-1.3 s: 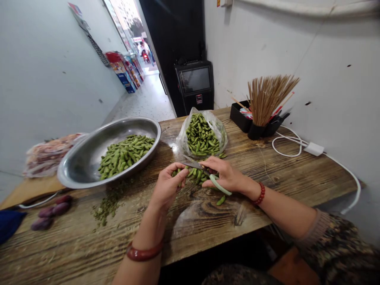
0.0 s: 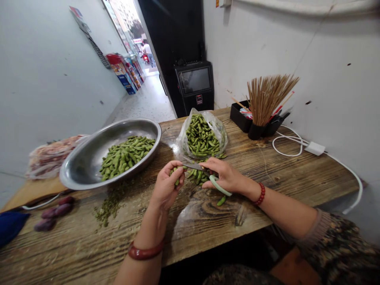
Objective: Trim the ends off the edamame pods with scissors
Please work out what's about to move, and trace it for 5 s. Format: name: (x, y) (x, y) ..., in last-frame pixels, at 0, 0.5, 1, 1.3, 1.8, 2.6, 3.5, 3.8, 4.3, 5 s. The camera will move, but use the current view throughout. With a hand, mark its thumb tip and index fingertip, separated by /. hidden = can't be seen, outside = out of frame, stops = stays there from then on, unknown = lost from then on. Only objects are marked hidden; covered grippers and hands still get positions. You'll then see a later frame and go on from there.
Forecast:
scissors with pale green handles: (208, 173) (206, 174) (207, 174) (206, 174) (208, 170) (210, 171) (211, 170) (210, 171) (213, 170) (220, 151)
left hand: (186, 168)/(182, 166) (191, 171)/(189, 168) (192, 172)/(190, 170) (192, 173)/(191, 171) (184, 169)/(185, 169) (136, 138)/(133, 131) (118, 154)/(124, 146) (133, 160)/(145, 156) (135, 157)/(140, 152) (245, 266)/(255, 228)
right hand: (204, 188)/(198, 166) (203, 190)/(196, 168) (204, 193)/(196, 169) (204, 189)/(197, 170) (204, 183)/(199, 166) (206, 179)/(202, 165) (206, 177)/(203, 165) (206, 179)/(202, 166) (206, 177)/(203, 163) (211, 158)/(211, 146)

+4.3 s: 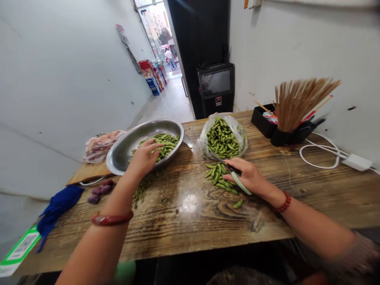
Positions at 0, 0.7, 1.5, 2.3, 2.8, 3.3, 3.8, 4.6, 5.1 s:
scissors with pale green handles: (232, 171) (241, 153) (237, 155) (240, 148) (239, 153) (240, 153) (234, 162) (231, 166) (229, 171)
left hand: (162, 151)/(165, 147) (261, 269)/(273, 235) (198, 149)/(200, 144) (236, 179)/(238, 169) (203, 161)/(204, 160) (209, 169)/(213, 164) (215, 173)/(220, 172) (210, 166)/(210, 160) (214, 169)/(212, 168)
right hand: (224, 177)/(222, 163) (231, 159)/(231, 148) (230, 161)/(229, 151) (233, 157)/(232, 146) (231, 160)/(230, 150) (230, 160)/(231, 148) (226, 168)/(225, 155) (224, 174)/(222, 161) (223, 182)/(219, 165)

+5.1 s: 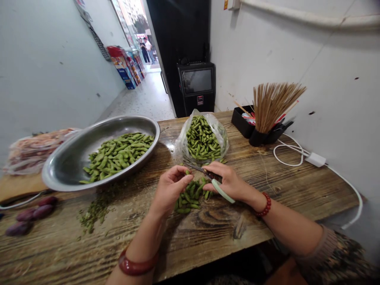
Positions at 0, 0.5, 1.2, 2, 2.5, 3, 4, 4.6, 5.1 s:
scissors with pale green handles: (211, 177) (208, 178) (207, 178) (211, 173) (213, 173) (208, 176) (216, 170) (213, 172) (210, 176)
small handful of green edamame pods: (187, 173) (186, 175) (180, 178) (183, 172) (177, 167) (181, 173) (175, 178) (180, 176) (184, 175)
left hand: (194, 176)/(192, 175) (193, 174)/(195, 173) (191, 175)/(193, 173) (191, 173)/(192, 169) (178, 167)/(177, 162) (189, 172)/(185, 171) (179, 170)/(181, 170) (189, 183)/(191, 181) (192, 175)/(191, 175)
right hand: (204, 190)/(201, 171) (205, 190)/(199, 171) (204, 191)/(198, 171) (204, 185)/(202, 170) (204, 182)/(203, 168) (204, 192)/(200, 170) (208, 179)/(206, 164) (207, 182)/(204, 167) (205, 190)/(201, 170)

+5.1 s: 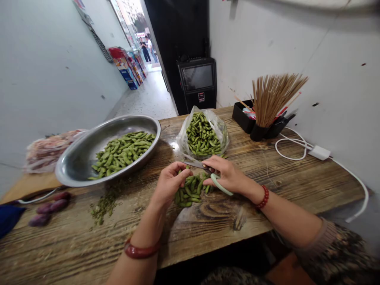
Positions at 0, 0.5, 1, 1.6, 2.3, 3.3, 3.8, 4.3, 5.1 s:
left hand: (191, 170)/(190, 171) (194, 173)/(195, 171) (194, 173)/(194, 172) (189, 169)/(186, 167) (194, 170)/(196, 172) (195, 172)/(197, 174) (184, 169)/(186, 170) (191, 178)/(193, 178) (191, 172)/(187, 171)

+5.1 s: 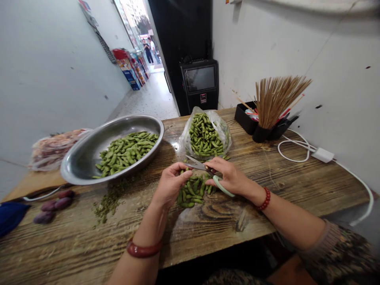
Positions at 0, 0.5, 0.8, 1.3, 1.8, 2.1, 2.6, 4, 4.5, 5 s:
left hand: (194, 172)/(191, 170) (199, 176)/(196, 175) (199, 176)/(197, 175) (197, 173)/(193, 174) (189, 165)/(186, 167) (192, 167)/(188, 169) (193, 167)/(189, 170) (192, 180)/(194, 183) (191, 169)/(192, 168) (196, 171)/(197, 171)

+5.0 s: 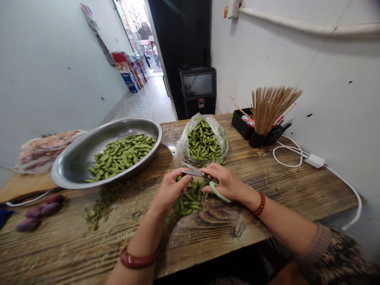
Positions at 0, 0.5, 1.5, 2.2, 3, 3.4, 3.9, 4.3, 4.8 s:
left hand: (194, 175)/(195, 175) (196, 178)/(198, 178) (187, 171)/(184, 170) (189, 171)/(187, 171) (189, 185)/(190, 185) (191, 181)/(191, 184) (190, 174)/(190, 177) (193, 176)/(193, 177) (193, 176)/(193, 177)

